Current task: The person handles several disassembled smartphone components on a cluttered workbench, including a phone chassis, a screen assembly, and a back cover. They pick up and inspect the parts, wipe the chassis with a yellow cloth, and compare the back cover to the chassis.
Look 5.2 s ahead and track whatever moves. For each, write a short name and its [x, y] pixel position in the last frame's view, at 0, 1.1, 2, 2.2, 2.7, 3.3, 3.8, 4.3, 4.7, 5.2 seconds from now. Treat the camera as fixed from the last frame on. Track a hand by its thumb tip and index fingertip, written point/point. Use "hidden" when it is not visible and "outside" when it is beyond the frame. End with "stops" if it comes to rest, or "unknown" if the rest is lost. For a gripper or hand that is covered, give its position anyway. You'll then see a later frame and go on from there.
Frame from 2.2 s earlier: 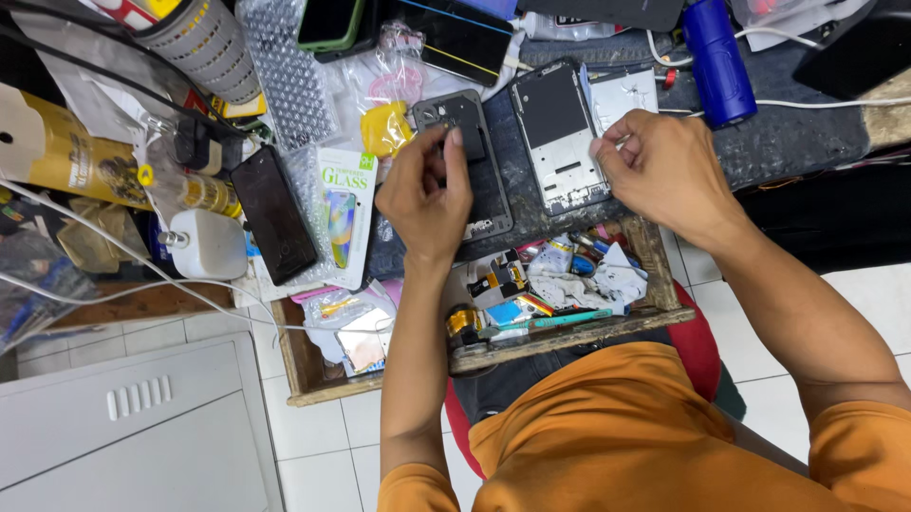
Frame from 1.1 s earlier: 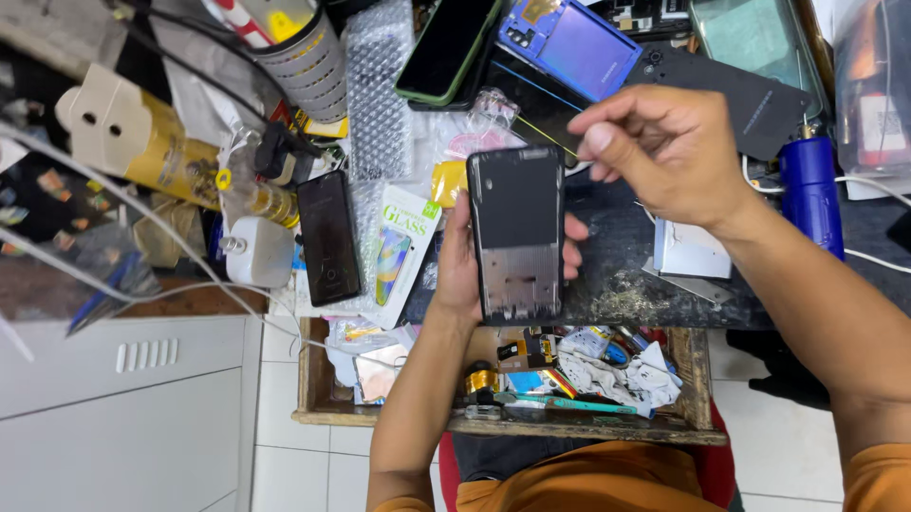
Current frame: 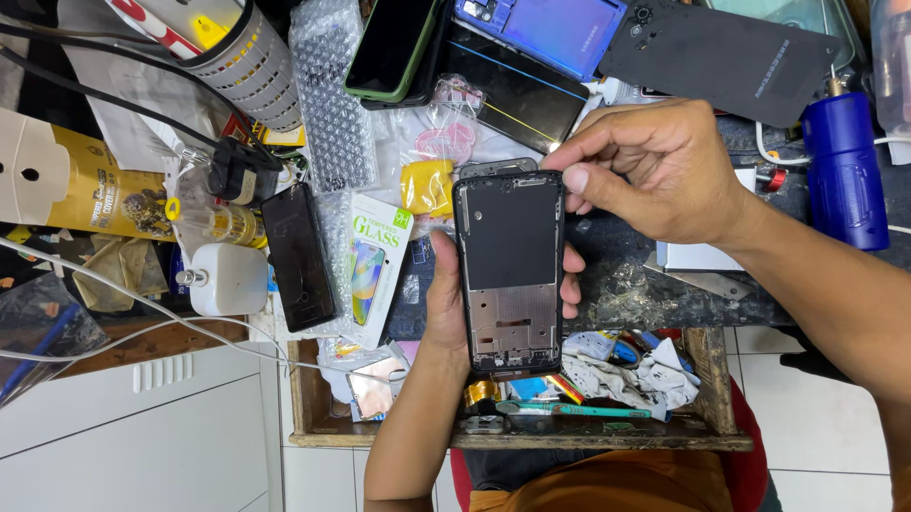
black phone chassis with metal plate and circuit board: [511, 273] [521, 206] [523, 205] [522, 201] [541, 163] [547, 164] [546, 162] [546, 162] [541, 170] [508, 170]
left hand: [425, 234]/[556, 229] [449, 262]/[493, 193] [474, 237]/[492, 202] [482, 245]/[496, 207] [442, 249]/[438, 193] [440, 253]/[431, 195] [449, 254]/[439, 195] [448, 249]/[442, 194] [459, 239]/[447, 203] [439, 224]/[419, 199]
right hand: [571, 170]/[552, 167] [602, 134]/[592, 127] [583, 146]/[571, 131] [581, 139]/[568, 128] [613, 97]/[601, 91] [621, 102]/[618, 100] [611, 96]/[604, 89] [612, 98]/[605, 91] [603, 108]/[597, 94] [703, 65]/[601, 82]

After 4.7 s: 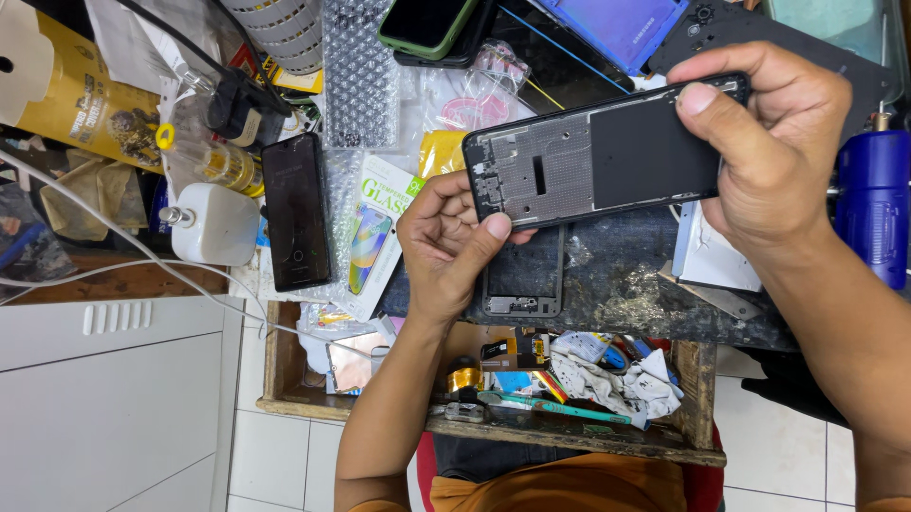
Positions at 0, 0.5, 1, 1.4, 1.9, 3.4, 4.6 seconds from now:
black phone chassis with metal plate and circuit board: [604, 155] [562, 151] [613, 166] [610, 183] [554, 166] [620, 101] [594, 142]
left hand: [500, 217]/[491, 177] [481, 197]/[462, 169] [510, 209]/[504, 174] [558, 273]/[530, 183] [459, 200]/[581, 197] [532, 223]/[550, 196] [529, 252]/[548, 227]
right hand: [686, 99]/[680, 84] [813, 66]/[685, 71] [609, 257]/[632, 80] [601, 243]/[597, 117] [614, 174]/[596, 126] [688, 116]/[681, 70] [664, 118]/[655, 109]

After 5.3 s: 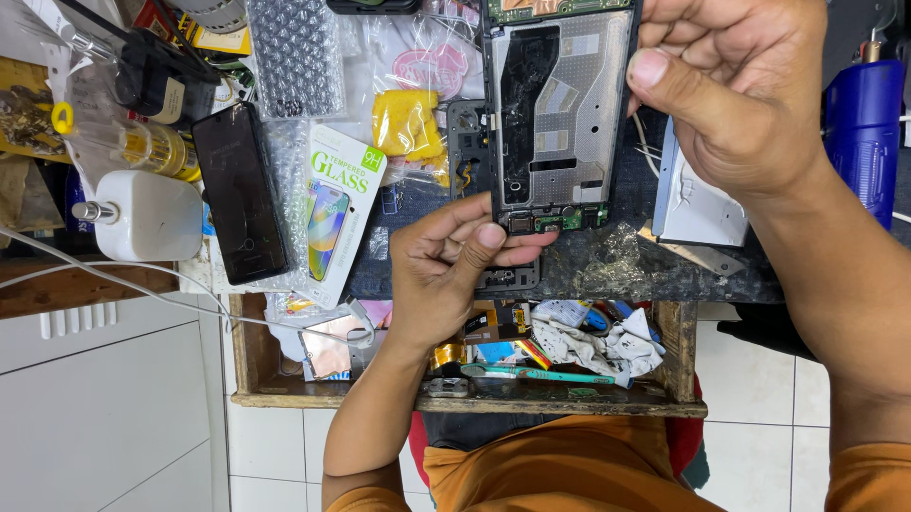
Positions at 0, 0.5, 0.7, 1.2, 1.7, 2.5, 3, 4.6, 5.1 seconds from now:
black phone chassis with metal plate and circuit board: [558, 88] [560, 89] [560, 98] [533, 143] [542, 127] [653, 64] [660, 84] [682, 77] [682, 77]
clear plastic snack bag with pink label: [421, 82] [421, 82] [421, 82] [421, 82] [421, 82] [421, 82] [421, 82] [372, 87] [315, 86]
yellow cloth-like snack chip: [406, 122] [406, 122] [406, 122] [406, 122] [406, 122] [406, 122] [406, 122] hidden [385, 41]
left hand: [496, 226]/[513, 192] [495, 226]/[512, 190] [502, 237]/[519, 202] [485, 231]/[481, 206] [455, 217]/[445, 183] [446, 200]/[427, 178] [423, 160]/[378, 140] [381, 96]/[307, 42] [297, 96]/[257, 46]
right hand: [636, 58]/[629, 38] [636, 61]/[628, 33] [631, 76]/[613, 25] [587, 136]/[571, 81] [624, 125]/[631, 89] [739, 33]/[729, 26] [729, 40]/[724, 34] unknown

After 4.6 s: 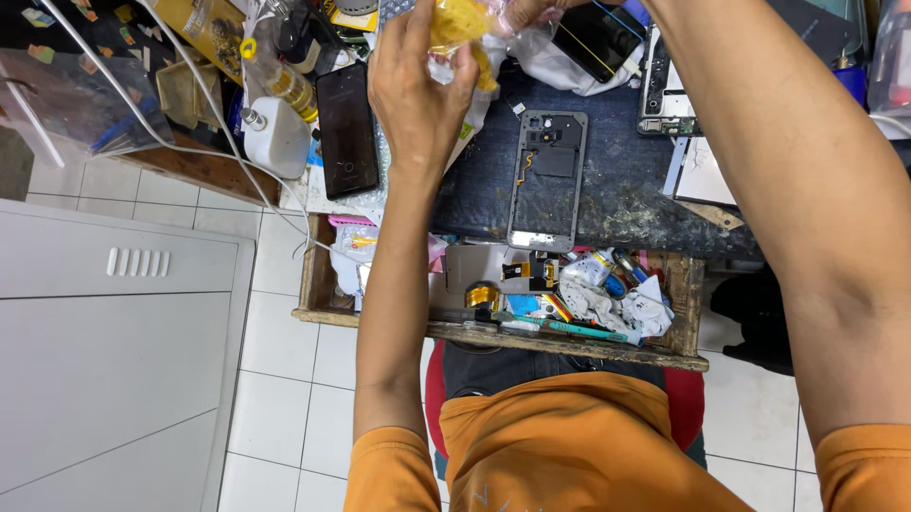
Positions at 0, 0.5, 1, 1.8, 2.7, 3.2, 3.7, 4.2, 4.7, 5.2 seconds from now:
black phone chassis with metal plate and circuit board: [669, 78] [669, 78] [669, 78] [669, 78] [669, 78] [669, 78] [669, 78] [669, 78] [709, 56] [775, 73]
clear plastic snack bag with pink label: [463, 36] [416, 41] [365, 35] [395, 10] stops
yellow cloth-like snack chip: hidden outside [580, 401] hidden hidden [621, 445] [614, 415] [606, 409] [600, 359] [591, 352]
left hand: [466, 45]/outside [400, 47]/[384, 5] [340, 39]/outside [478, 171]/[466, 143] [507, 292]/[490, 276] [595, 415]/[590, 379] [599, 405]/[592, 380] [591, 400]/[585, 379] [580, 361]/[574, 345] [578, 357]/[570, 340]

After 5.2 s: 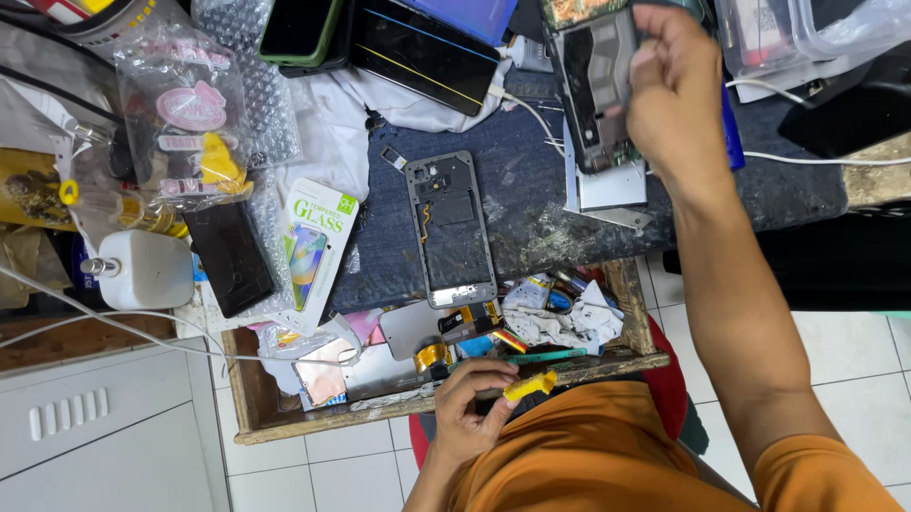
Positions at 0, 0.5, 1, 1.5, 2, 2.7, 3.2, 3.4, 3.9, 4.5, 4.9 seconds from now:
black phone chassis with metal plate and circuit board: [598, 74] [548, 167] [553, 190] [555, 187] [557, 180] stops
yellow cloth-like snack chip: [530, 385] [531, 385] [554, 394] [556, 395] stops
left hand: [520, 393]/[507, 378] [519, 393]/[508, 377] [535, 401]/[526, 385] [540, 401]/[530, 384] stops
right hand: [631, 48]/[616, 22] [613, 149]/[514, 139] [610, 176]/[522, 164] [614, 172]/[526, 160] [612, 167]/[528, 157] [602, 157]/[522, 149] [604, 170]/[522, 155] [609, 167]/[525, 152] [614, 165]/[530, 146] [620, 147]/[533, 144] [613, 149]/[529, 142]

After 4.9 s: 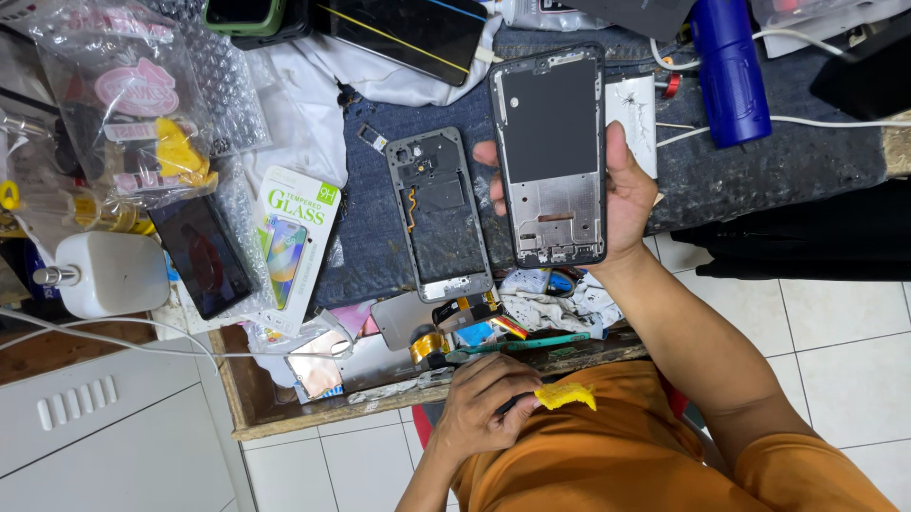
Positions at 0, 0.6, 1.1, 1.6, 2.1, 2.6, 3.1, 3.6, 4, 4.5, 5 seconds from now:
yellow cloth-like snack chip: [565, 395] [564, 398] [558, 401] [561, 399] [562, 402] [563, 417] [520, 463] [472, 379] hidden hidden hidden
left hand: [544, 402]/[534, 389] [535, 403]/[529, 389] [530, 407]/[525, 393] [532, 407]/[527, 394] [534, 408]/[528, 393] [534, 421]/[525, 404] [481, 451]/[472, 428] [445, 390]/[432, 373] outside outside [529, 491]/[526, 462]

